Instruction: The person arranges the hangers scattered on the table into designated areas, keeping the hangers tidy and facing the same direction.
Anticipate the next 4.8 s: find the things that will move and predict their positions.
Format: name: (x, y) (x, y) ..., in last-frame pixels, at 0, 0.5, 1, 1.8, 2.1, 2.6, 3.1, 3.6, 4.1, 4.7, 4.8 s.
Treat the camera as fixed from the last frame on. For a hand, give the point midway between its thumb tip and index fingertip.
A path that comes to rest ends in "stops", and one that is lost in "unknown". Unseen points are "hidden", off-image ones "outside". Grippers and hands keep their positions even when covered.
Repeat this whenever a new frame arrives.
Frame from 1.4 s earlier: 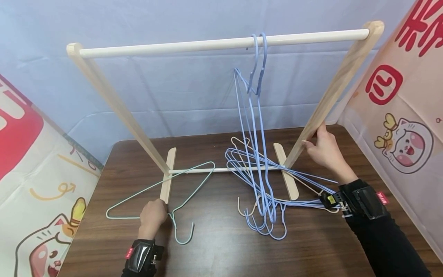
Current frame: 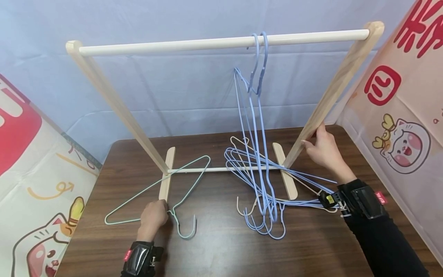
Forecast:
mint green hanger: (164, 194) (164, 193) (161, 192) (167, 181) (165, 181) (161, 185) (161, 185) (163, 183) (167, 176) (173, 169) (173, 169)
left hand: (169, 213) (170, 210) (172, 204) (164, 195) (162, 192) (156, 192) (156, 191) (158, 189) (160, 181) (165, 176) (167, 176)

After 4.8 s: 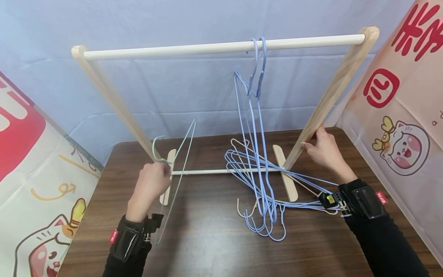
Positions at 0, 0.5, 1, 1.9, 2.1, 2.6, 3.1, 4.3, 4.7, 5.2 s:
mint green hanger: (174, 170) (181, 164) (189, 155) (205, 132) (209, 123) (217, 118) (228, 113) (243, 126) stops
left hand: (168, 177) (175, 170) (182, 159) (198, 137) (203, 131) (220, 123) (240, 111) (249, 109) stops

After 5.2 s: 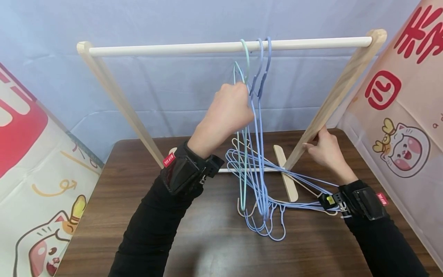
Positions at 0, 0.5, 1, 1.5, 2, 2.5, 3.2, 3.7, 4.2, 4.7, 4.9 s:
blue hanger: (260, 132) (267, 131) stops
left hand: (252, 108) (248, 108) (247, 104) (229, 111) (217, 118) (198, 133) (175, 148) (158, 161) (159, 150) (161, 148) (161, 147)

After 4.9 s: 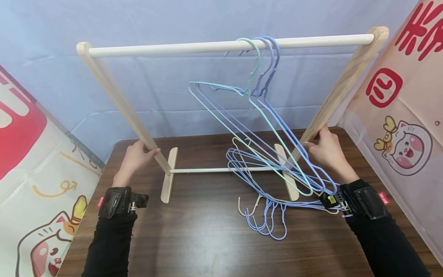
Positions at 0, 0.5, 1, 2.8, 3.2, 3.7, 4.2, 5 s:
right hand: (314, 136) (314, 136) (315, 136) (306, 189) (298, 201) (294, 204) (294, 204) (297, 205)

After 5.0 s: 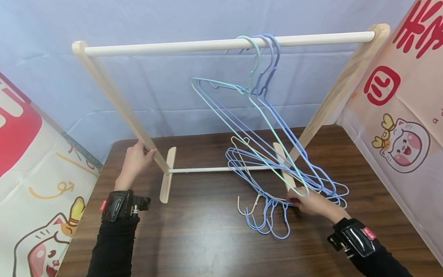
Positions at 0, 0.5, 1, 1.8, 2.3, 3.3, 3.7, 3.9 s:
blue hanger: (283, 183) (287, 177) (289, 177) (293, 178) (295, 176) (292, 158) (292, 144) (291, 134)
right hand: (296, 203) (304, 196) (306, 187) (314, 179) (315, 176) (314, 155) (312, 140) (313, 133)

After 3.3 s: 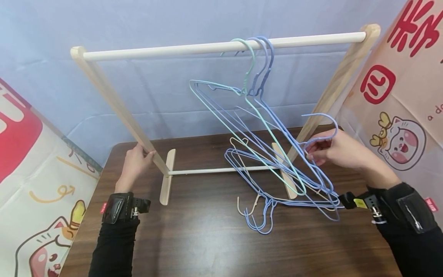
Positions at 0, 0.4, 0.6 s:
blue hanger: (290, 157) (289, 143) (288, 134)
right hand: (311, 154) (309, 140) (309, 132)

